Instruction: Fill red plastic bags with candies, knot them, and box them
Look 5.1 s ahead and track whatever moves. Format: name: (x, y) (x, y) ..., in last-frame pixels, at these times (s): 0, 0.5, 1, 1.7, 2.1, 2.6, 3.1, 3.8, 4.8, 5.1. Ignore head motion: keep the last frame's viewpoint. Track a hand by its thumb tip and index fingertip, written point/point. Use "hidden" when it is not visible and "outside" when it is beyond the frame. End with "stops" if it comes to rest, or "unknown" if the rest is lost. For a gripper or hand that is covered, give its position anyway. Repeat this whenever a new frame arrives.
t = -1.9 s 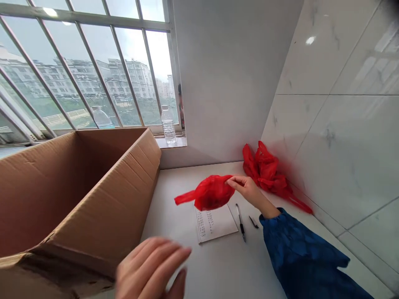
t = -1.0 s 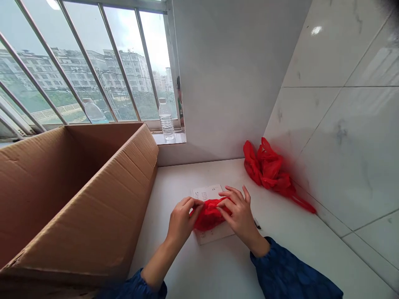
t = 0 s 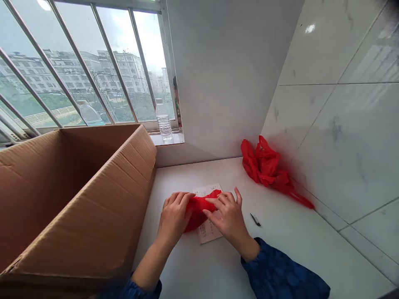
red plastic bag of candies: (199, 211) (200, 209) (204, 210) (212, 215) (210, 215) (206, 223) (206, 221) (206, 225) (209, 222) (207, 226)
left hand: (188, 205)/(195, 197) (183, 198)/(187, 198) (187, 200)/(187, 206) (177, 229)/(190, 233) (210, 235)/(203, 246) (187, 229)/(187, 226) (185, 250)/(194, 213) outside/(189, 231) (215, 221)/(216, 221) (199, 207)/(199, 214)
right hand: (204, 209)/(205, 200) (229, 197)/(230, 203) (228, 197)/(227, 202) (239, 189)/(243, 196) (235, 200)/(239, 206) (242, 219)/(231, 206) (245, 193)/(245, 189) (253, 188)/(263, 198) (211, 189)/(199, 197) (206, 209)/(206, 219)

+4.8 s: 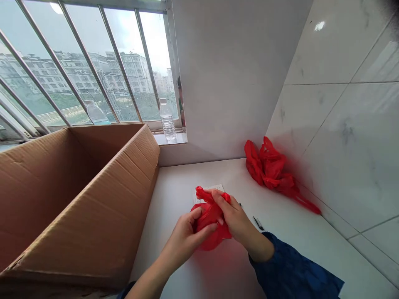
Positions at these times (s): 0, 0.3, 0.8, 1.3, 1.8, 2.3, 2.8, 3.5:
red plastic bag of candies: (211, 224) (209, 228) (206, 225) (209, 222) (206, 230) (203, 223) (211, 218) (211, 220)
left hand: (217, 224)/(218, 223) (201, 208)/(201, 215) (198, 203)/(203, 199) (179, 195)/(179, 190) (211, 225)/(202, 193) (203, 204)/(207, 196) (209, 214)/(207, 198) (208, 217)/(209, 205)
right hand: (214, 191)/(201, 198) (207, 211)/(208, 221) (212, 205)/(223, 210) (244, 225)/(259, 226) (209, 207)/(207, 212) (203, 220)/(204, 180) (205, 228)/(205, 199) (204, 230)/(205, 203)

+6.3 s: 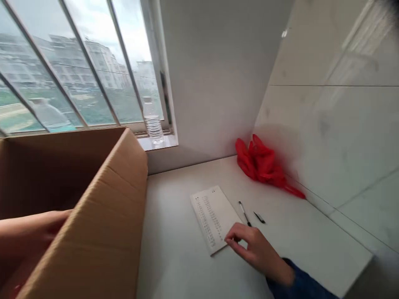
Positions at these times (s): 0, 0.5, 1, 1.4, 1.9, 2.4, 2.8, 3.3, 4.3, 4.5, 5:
red plastic bag of candies: (245, 159) (247, 157) (221, 186) (224, 210) (219, 216) (220, 215) (225, 222) (221, 219) (232, 222) (239, 226) (245, 239)
right hand: (228, 240)/(228, 246) (243, 173)/(243, 167) (239, 182)/(236, 185) (232, 204)/(236, 209) (231, 223)/(230, 222) (247, 204)/(245, 208) (230, 219)/(227, 214) (248, 200)/(244, 202) (253, 207)/(254, 191) (274, 206)/(275, 209) (296, 220)/(297, 224)

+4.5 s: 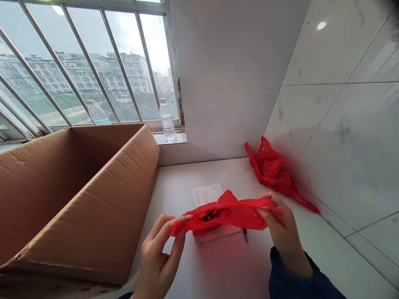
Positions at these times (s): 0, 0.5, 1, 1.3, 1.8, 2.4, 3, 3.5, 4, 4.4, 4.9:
red plastic bag of candies: (218, 216) (217, 226) (217, 233) (219, 231) (218, 219) (214, 224) (214, 219) (215, 214) (215, 212) (212, 205) (215, 212)
left hand: (180, 229)/(189, 218) (182, 244)/(186, 243) (173, 244)/(180, 230) (180, 249)/(185, 223) (181, 202)/(184, 191) (196, 182)/(222, 195) (211, 196)/(213, 184) (202, 184)/(203, 180) (205, 187)/(207, 188) (192, 183)/(192, 184) (206, 193)/(211, 178)
right hand: (255, 204)/(258, 208) (271, 219)/(272, 224) (259, 239)/(258, 220) (259, 235)/(262, 211) (257, 193)/(255, 192) (201, 196)/(195, 194) (208, 181)/(202, 190) (210, 194)/(206, 198) (220, 191)/(227, 195) (247, 212)/(260, 215) (221, 197)/(221, 189)

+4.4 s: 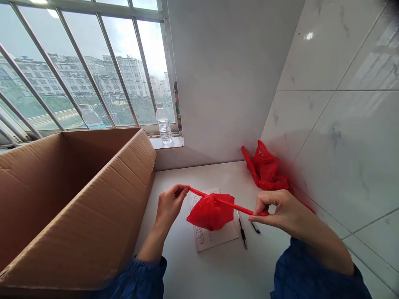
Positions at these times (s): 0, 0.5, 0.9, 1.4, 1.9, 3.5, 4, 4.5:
red plastic bag of candies: (211, 212) (215, 220) (225, 221) (206, 209) (205, 213) (209, 215) stops
left hand: (190, 189)/(190, 189) (205, 199)/(209, 184) (218, 218)/(219, 204) (200, 204)/(204, 203) (200, 207)/(203, 204) (214, 196)/(220, 199) (212, 194)/(212, 196) (207, 195)/(213, 195)
right hand: (247, 218)/(260, 221) (220, 203)/(220, 195) (214, 195)/(213, 191) (203, 214)/(199, 203) (206, 217)/(199, 198) (211, 194)/(209, 198) (215, 193)/(210, 196) (215, 193)/(210, 196)

